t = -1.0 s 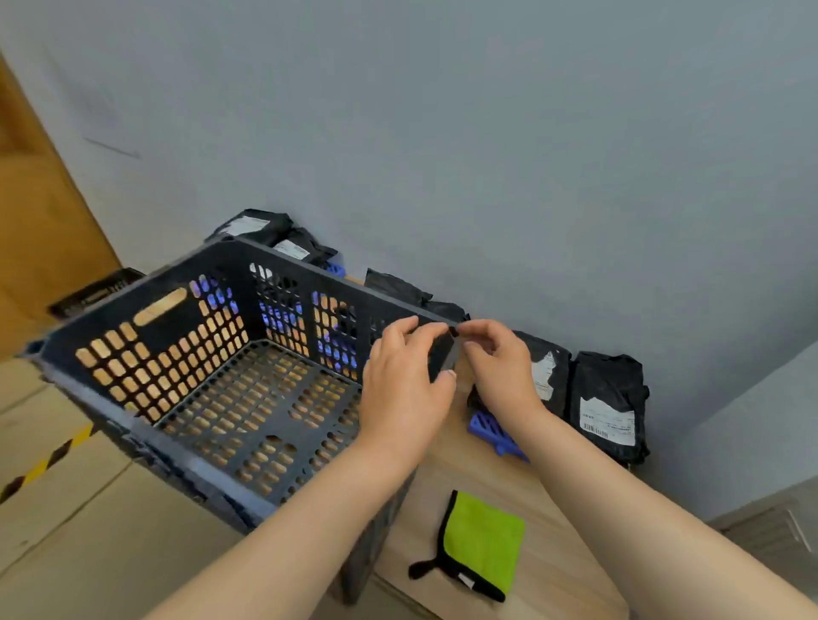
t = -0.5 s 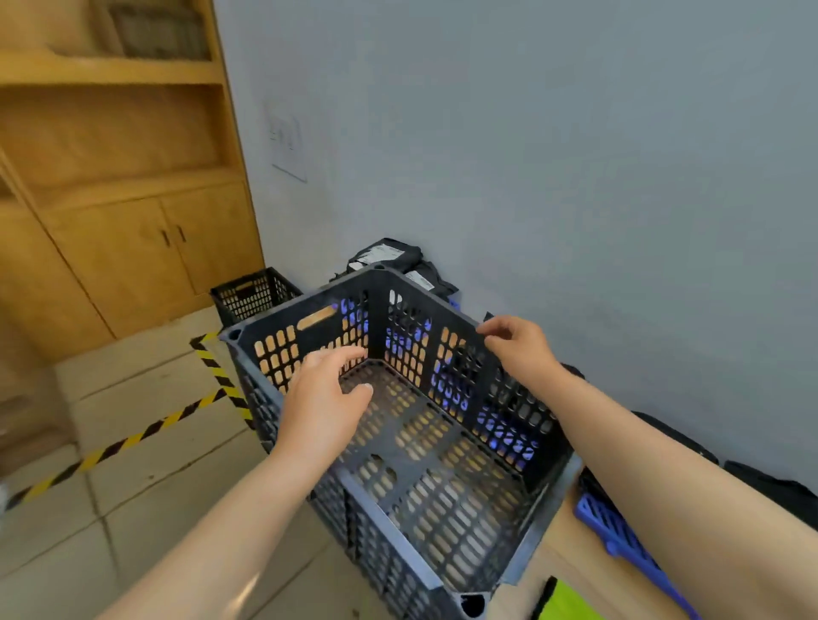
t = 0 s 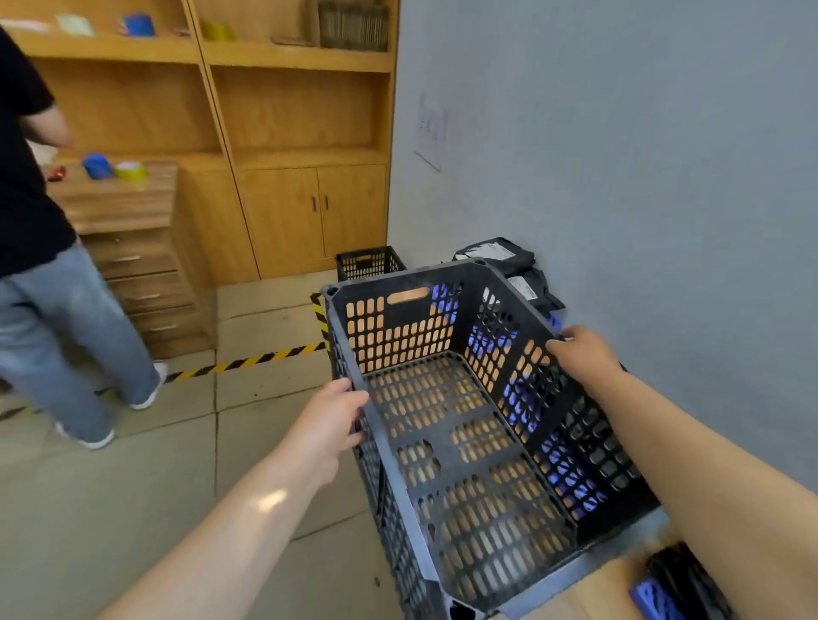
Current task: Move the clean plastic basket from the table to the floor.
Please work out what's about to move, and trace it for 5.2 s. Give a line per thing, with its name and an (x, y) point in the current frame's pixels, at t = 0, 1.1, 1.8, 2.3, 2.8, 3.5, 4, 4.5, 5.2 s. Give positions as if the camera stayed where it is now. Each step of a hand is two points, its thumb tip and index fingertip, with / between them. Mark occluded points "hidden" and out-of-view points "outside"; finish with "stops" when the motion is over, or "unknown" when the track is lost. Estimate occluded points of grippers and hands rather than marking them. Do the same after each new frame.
black plastic basket: (467, 435) (279, 344) (251, 240) (271, 185) (284, 164) (339, 173) (364, 197) (371, 215) (372, 219)
left hand: (367, 395)/(351, 378) (157, 282)/(173, 299) (169, 179)/(182, 200) (203, 140)/(210, 157) (242, 130)/(246, 145) (308, 157)/(310, 158) (333, 191)/(336, 190) (342, 210)/(345, 212) (344, 215)/(344, 222)
right hand: (550, 343)/(559, 341) (394, 253)/(384, 285) (348, 190)/(336, 208) (342, 155)/(331, 162) (345, 152)/(337, 152) (381, 169)/(377, 170) (398, 187)/(397, 193) (405, 202)/(403, 210) (405, 205)/(407, 213)

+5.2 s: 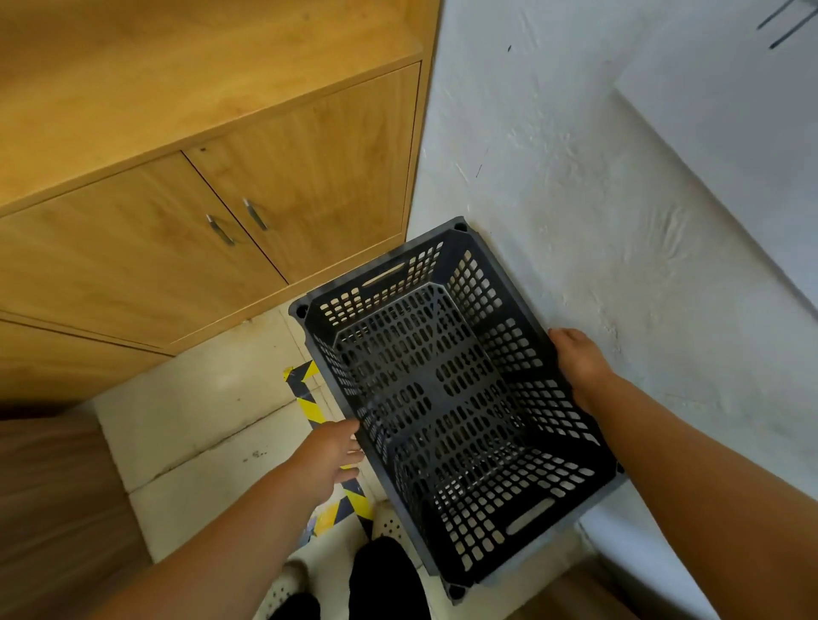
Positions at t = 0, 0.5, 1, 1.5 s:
black plastic basket: (450, 403) (429, 410) stops
left hand: (360, 422)/(361, 434) (314, 409)/(341, 374) (311, 408)/(346, 382) (312, 415)/(347, 392)
right hand: (553, 330)/(550, 334) (478, 474)/(482, 464) (420, 570)/(428, 548) (446, 584)/(441, 561)

